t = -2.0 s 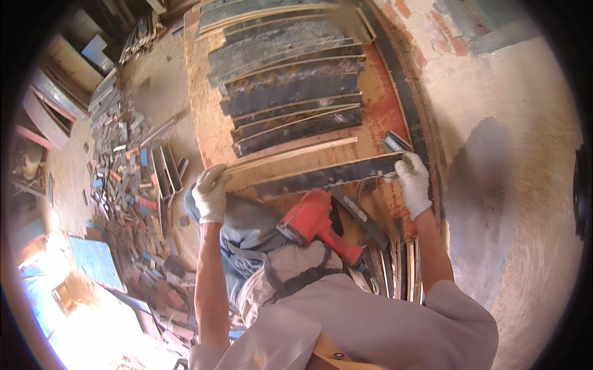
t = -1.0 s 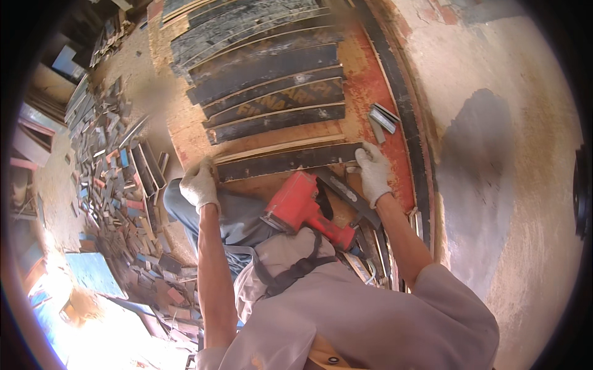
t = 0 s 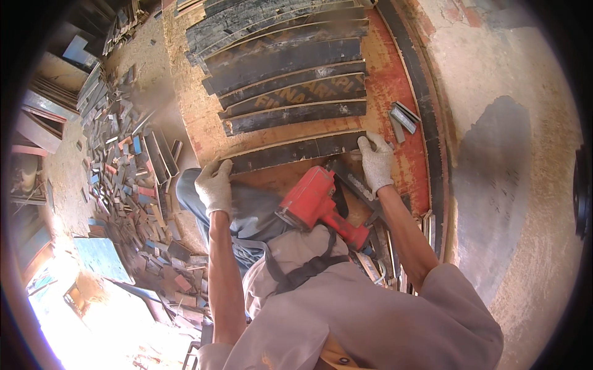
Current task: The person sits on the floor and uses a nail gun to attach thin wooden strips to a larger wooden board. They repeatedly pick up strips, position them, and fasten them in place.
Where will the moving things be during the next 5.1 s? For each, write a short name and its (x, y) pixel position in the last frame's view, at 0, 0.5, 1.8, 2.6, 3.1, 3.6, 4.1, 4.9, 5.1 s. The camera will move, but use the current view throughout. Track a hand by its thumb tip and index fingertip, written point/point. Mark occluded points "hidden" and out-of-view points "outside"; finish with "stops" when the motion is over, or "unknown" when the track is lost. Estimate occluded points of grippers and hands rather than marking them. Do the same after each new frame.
red pneumatic nail gun: (319, 203) (319, 203) (319, 203) (319, 203) (319, 188) (408, 179) (409, 161) (387, 160) (382, 158)
left hand: (227, 160)/(220, 155) (226, 163)/(220, 159) (229, 165)/(222, 161) (297, 149)/(293, 145) (296, 149)/(291, 147) (289, 146)/(287, 145) (291, 148)/(288, 145) stops
right hand: (361, 138)/(361, 132) (359, 140)/(361, 134) (365, 138)/(365, 135) (356, 139)/(359, 140) (318, 207)/(340, 181) (385, 206)/(389, 218) (394, 189)/(398, 203) (377, 189)/(372, 185) (372, 191)/(371, 196)

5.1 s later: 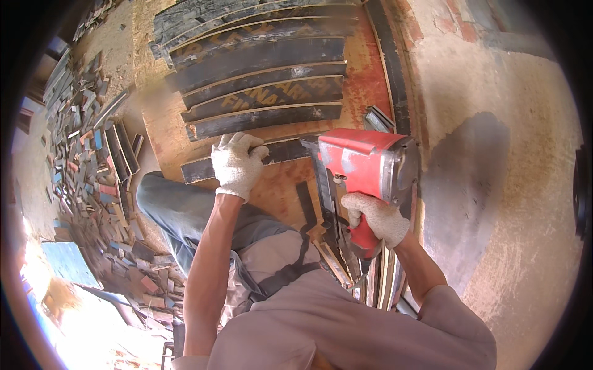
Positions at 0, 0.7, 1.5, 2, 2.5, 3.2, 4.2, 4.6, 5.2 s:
red pneumatic nail gun: (359, 171) (351, 175) (347, 187) (333, 188) (317, 188) (363, 176) (377, 188) (366, 205) (366, 205)
claw hammer with wooden handle: (353, 175) (353, 175) (353, 175) (353, 175) (353, 175) (353, 175) (353, 175) (353, 175) (336, 181)
black-faced plywood strip: (259, 154) (264, 153) (294, 160) (289, 155) (284, 156) (293, 153) (257, 145) (241, 148) (232, 155)
black-faced plywood strip: (259, 143) (264, 143) (292, 148) (288, 144) (282, 146) (290, 143) (256, 137) (240, 140) (230, 147)
left hand: (263, 150)/(259, 146) (197, 149)/(182, 164) (242, 160)/(249, 159) (243, 159)/(252, 157) (242, 157)/(254, 159) (226, 160)/(235, 157) (183, 148)/(187, 156) (167, 152)/(171, 159) (165, 158)/(170, 166)
right hand: (344, 201)/(343, 206) (340, 193)/(340, 203) (338, 207)/(342, 223) (325, 210)/(326, 223) (310, 213)/(311, 219) (349, 198)/(350, 210) (376, 203)/(392, 184) (349, 173)/(361, 166) (332, 184)/(336, 174)

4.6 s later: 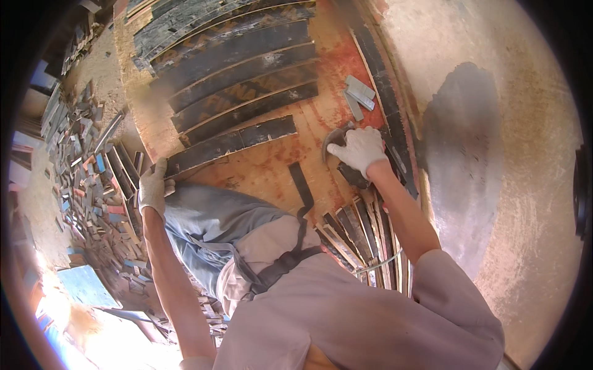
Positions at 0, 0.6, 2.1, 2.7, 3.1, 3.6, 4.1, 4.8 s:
claw hammer with wooden handle: (337, 148) (325, 160) (263, 120) (307, 138) (299, 195) stops
black-faced plywood strip: (230, 143) (220, 151) (220, 148) (214, 154) (83, 194) (107, 186) hidden hidden
black-faced plywood strip: (228, 136) (218, 143) (217, 140) (212, 146) (86, 193) (111, 183) hidden hidden
black plywood strip with white marks: (248, 112) (248, 112) (248, 112) (248, 112) (248, 112) (249, 121) (250, 136) (248, 143)
black plywood strip with yellow lettering: (245, 94) (245, 94) (245, 94) (245, 94) (245, 94) (245, 94) (245, 94) (237, 119)
left hand: (161, 158)/(167, 165) (160, 164)/(166, 172) (158, 162)/(165, 171) (157, 168)/(163, 170) (110, 241)/(112, 232) (194, 148)/(175, 135) (191, 164)/(184, 155) (192, 169)/(185, 163)
right hand: (339, 151)/(351, 143) (321, 163)/(325, 153) (260, 124)/(252, 109) (297, 150)/(297, 137) (298, 163)/(305, 150) (309, 100)/(318, 79) (316, 122)/(313, 109) (305, 106)/(303, 91)

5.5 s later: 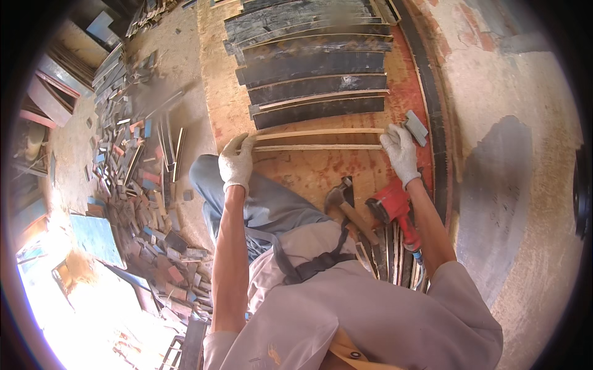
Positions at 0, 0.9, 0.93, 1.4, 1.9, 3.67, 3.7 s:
black plywood strip with white marks: (318, 147) (323, 145) (323, 145) (321, 149) (323, 151) (331, 135) (331, 137)
black plywood strip with yellow lettering: (318, 132) (317, 132) (317, 132) (318, 131) (320, 132) (260, 135) (260, 136)
right hand: (381, 141)/(386, 127) (394, 141)/(391, 137) (394, 140)/(391, 137) (391, 150)/(390, 140) (384, 155)/(384, 141) (318, 152)/(328, 117) (316, 154)/(324, 118)

